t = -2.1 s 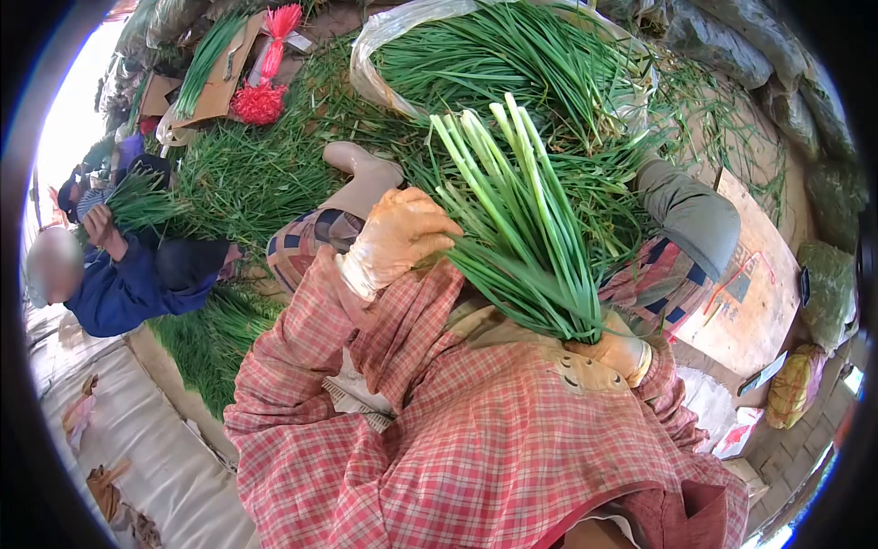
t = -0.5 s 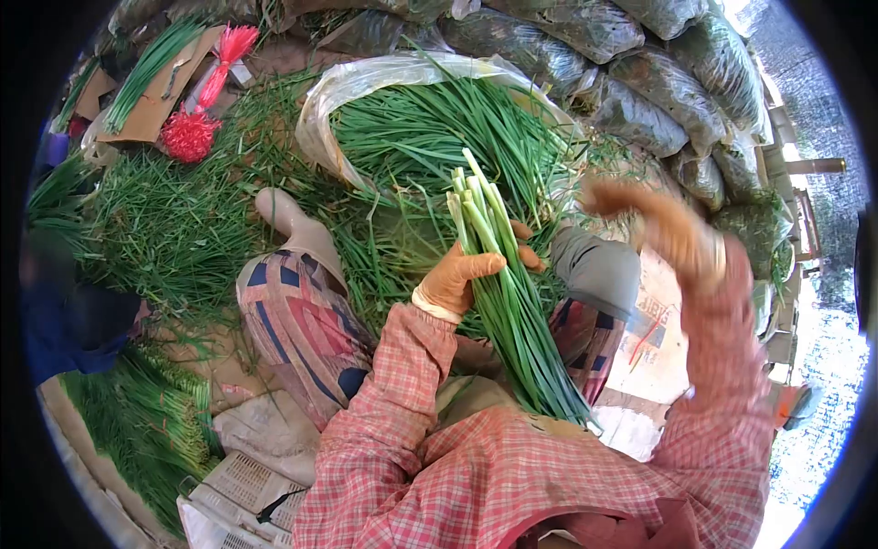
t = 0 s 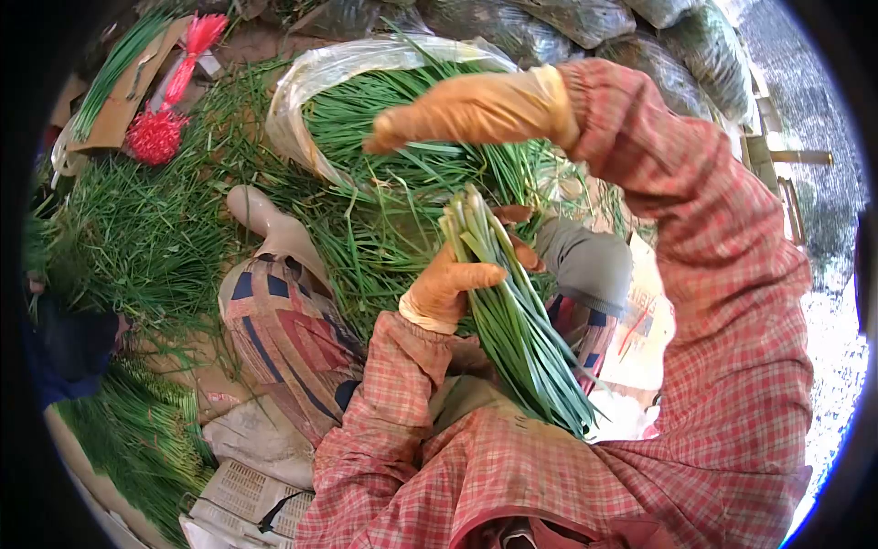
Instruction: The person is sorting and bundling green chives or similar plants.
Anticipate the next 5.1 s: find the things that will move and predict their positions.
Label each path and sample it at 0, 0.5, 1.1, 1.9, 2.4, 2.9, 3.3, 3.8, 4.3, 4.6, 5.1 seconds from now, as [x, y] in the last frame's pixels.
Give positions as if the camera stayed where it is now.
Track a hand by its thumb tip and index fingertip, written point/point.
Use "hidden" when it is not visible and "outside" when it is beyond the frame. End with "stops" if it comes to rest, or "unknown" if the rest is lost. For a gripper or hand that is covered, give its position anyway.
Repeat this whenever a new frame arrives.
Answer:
bunch of green chives: [510, 313] [467, 323] [576, 180] [754, 343] [689, 18] [437, 412] [305, 451] [324, 493] [816, 365] [681, 368] [631, 369]
red tie string: [636, 317] [636, 317] [636, 317] [629, 329] [650, 326] [668, 323] stops
left hand: [502, 278]/[518, 221] [392, 216]/[390, 210] unknown
right hand: [396, 180]/[396, 198] [676, 200]/[662, 184] [639, 361]/[647, 353] [632, 340]/[649, 324] [680, 303]/[696, 298] [635, 499]/[623, 496] [725, 430]/[720, 434] outside [778, 429]/[833, 347] [719, 362]/[730, 338] [672, 307]/[688, 296]

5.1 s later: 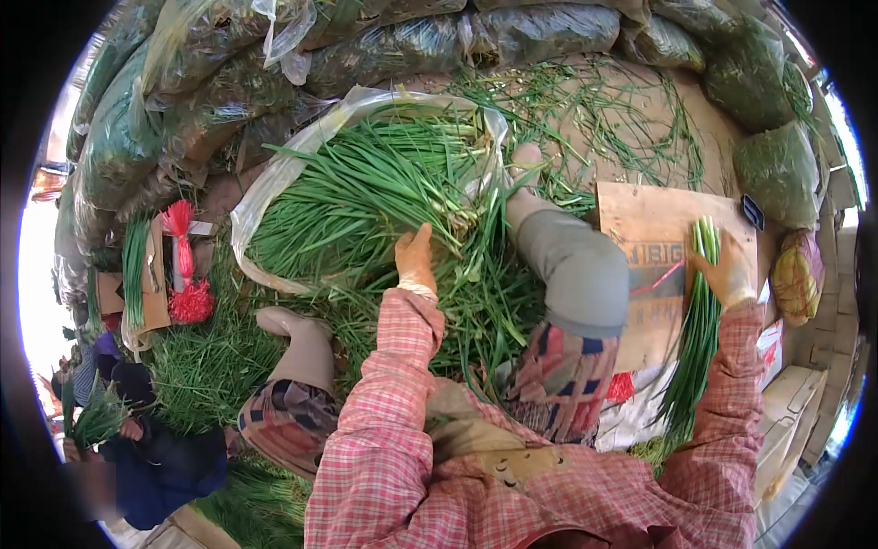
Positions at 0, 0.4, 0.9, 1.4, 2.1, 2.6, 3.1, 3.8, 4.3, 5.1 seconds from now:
bunch of green chives: [697, 327] [717, 268] stops
bunch of green chives: [377, 185] [378, 177] [301, 208] [329, 222] [355, 214] [281, 249] [184, 302] [257, 310] [302, 324] [246, 400]
left hand: [423, 224]/[420, 231] [438, 207]/[427, 204] [340, 255]/[351, 244] [377, 257]/[390, 254] [409, 249]/[426, 239] [287, 322]/[300, 316] [248, 346]/[255, 328] [333, 400]/[328, 380] [403, 420]/[331, 393] [176, 413]/[189, 343]
right hand: [691, 254]/[713, 224] [459, 228]/[459, 216] [473, 163]/[470, 145] [474, 164]/[470, 149] [447, 270]/[432, 243] [435, 156]/[426, 150] [422, 301]/[413, 264] [289, 341]/[290, 300] [309, 362]/[295, 335] [347, 428]/[307, 396]

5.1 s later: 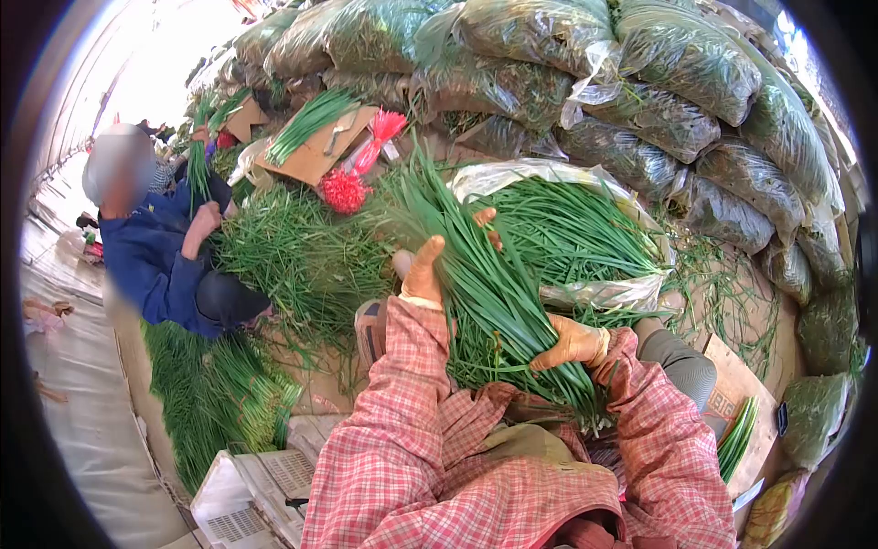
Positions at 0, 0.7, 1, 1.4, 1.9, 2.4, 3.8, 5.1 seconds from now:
bunch of green chives: [487, 288] [501, 323] [548, 339] [529, 292] [408, 382] [416, 349] [402, 339] [431, 346]
left hand: [438, 237]/[481, 211] [455, 242]/[465, 266] [568, 288]/[564, 282] [555, 283]/[551, 277] [292, 267]/[297, 299] [259, 310]/[278, 319] [291, 388]/[300, 385] [323, 361]/[325, 356]
right hand: [533, 368]/[510, 327] [558, 393]/[530, 347] [589, 359]/[590, 306] [648, 287]/[656, 247] [484, 439]/[472, 374] [539, 365]/[538, 347] [610, 308]/[612, 305] [540, 350]/[553, 349]

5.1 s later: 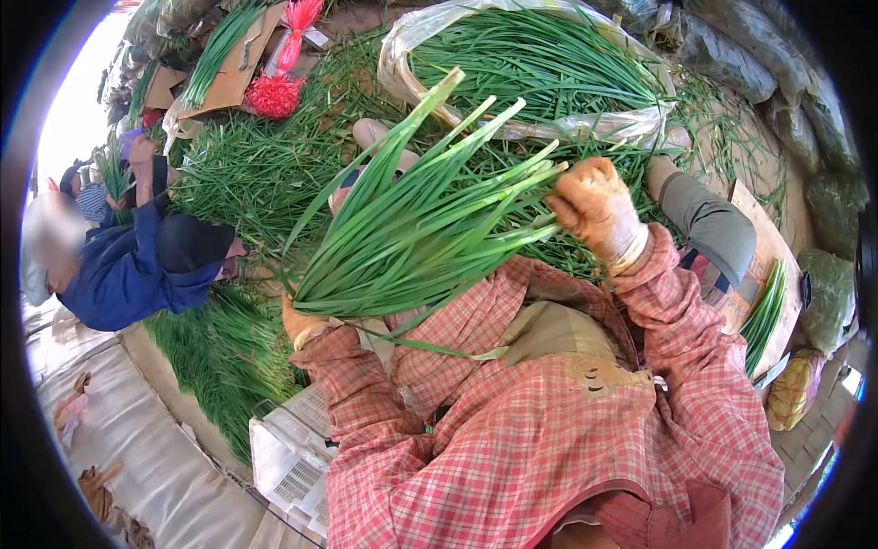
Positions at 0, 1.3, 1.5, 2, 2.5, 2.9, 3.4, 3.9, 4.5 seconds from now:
bunch of green chives: [412, 226] [385, 250] [402, 241] [405, 238] [413, 233] [403, 239] [414, 231] [395, 245] [376, 252]
left hand: [295, 288]/[296, 281] [262, 283]/[274, 283] [275, 281]/[283, 288] [292, 294]/[302, 287] [314, 303]/[330, 289] [315, 308]/[325, 298] [328, 304]/[339, 295] [339, 327]/[349, 316] [340, 326]/[351, 315]
right hand: [551, 204]/[568, 200] [390, 143]/[407, 129] [450, 95]/[470, 98] [440, 107]/[437, 85] [439, 58]/[439, 64] [393, 128]/[396, 124] [593, 117]/[599, 89] [632, 103]/[631, 100] [440, 192]/[428, 157]

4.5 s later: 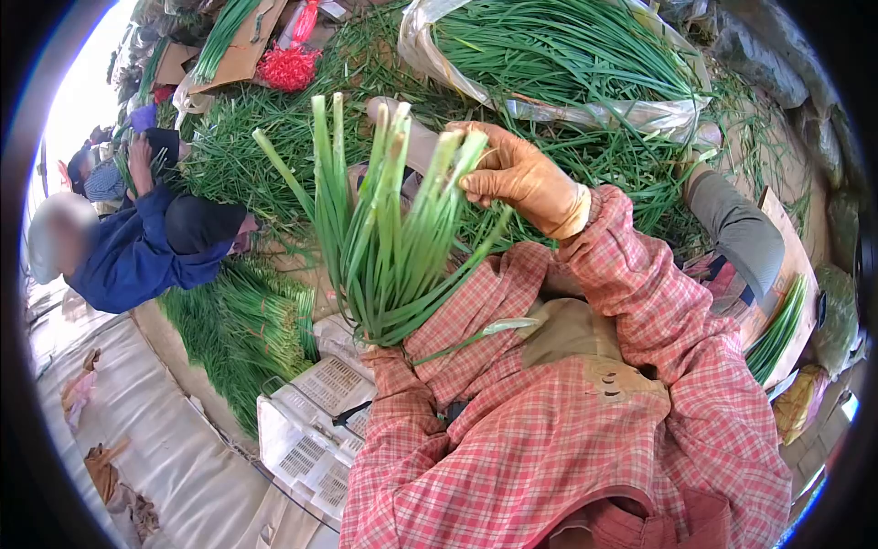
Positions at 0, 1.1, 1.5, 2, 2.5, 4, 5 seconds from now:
bunch of green chives: [391, 233] [388, 234] [387, 226] [408, 230] [397, 233] [426, 241] [500, 418]
left hand: [350, 310]/[362, 299] [348, 327]/[358, 314] [342, 320]/[351, 307] [333, 306]/[343, 291] [331, 316]/[339, 301] [306, 304]/[324, 288] outside
right hand: [462, 182]/[450, 140] [699, 164]/[695, 149] [448, 200]/[458, 182] [597, 173]/[592, 189] [446, 198]/[458, 189] [546, 141]/[550, 135] [603, 176]/[402, 169]

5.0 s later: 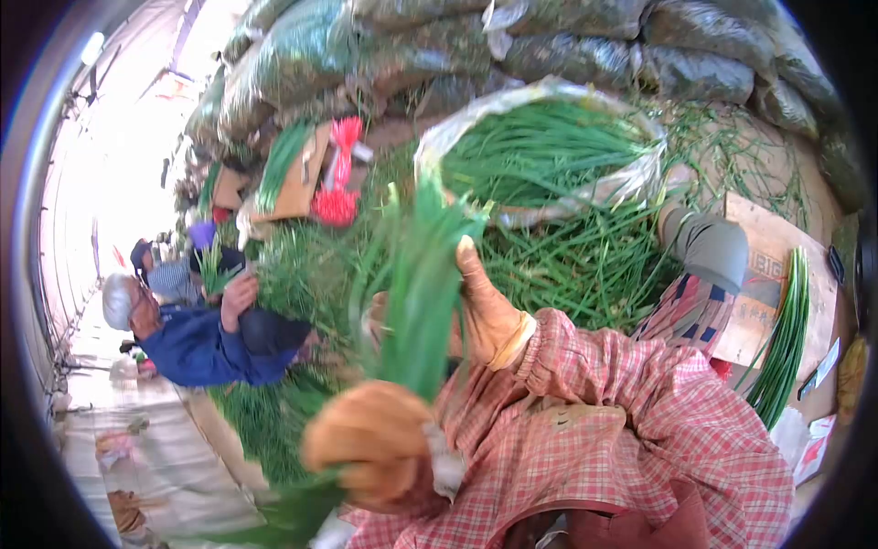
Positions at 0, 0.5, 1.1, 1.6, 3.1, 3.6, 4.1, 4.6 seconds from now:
bunch of green chives: [412, 316] [613, 191] [613, 232] [677, 233] [686, 264] [686, 265] [690, 264] [677, 263]
left hand: [379, 473]/[397, 453] [619, 420]/[658, 398] [495, 215]/[501, 212] [434, 247]/[401, 221] [574, 231]/[577, 228] [563, 241]/[573, 217] [536, 234]/[542, 212] [548, 230]/[547, 207]
right hand: [464, 242]/[396, 260] [651, 254]/[565, 190] [659, 305]/[586, 261] [711, 331]/[655, 296] [670, 368]/[669, 409] [662, 366]/[675, 411] [671, 358]/[684, 404] [675, 365]/[658, 393]

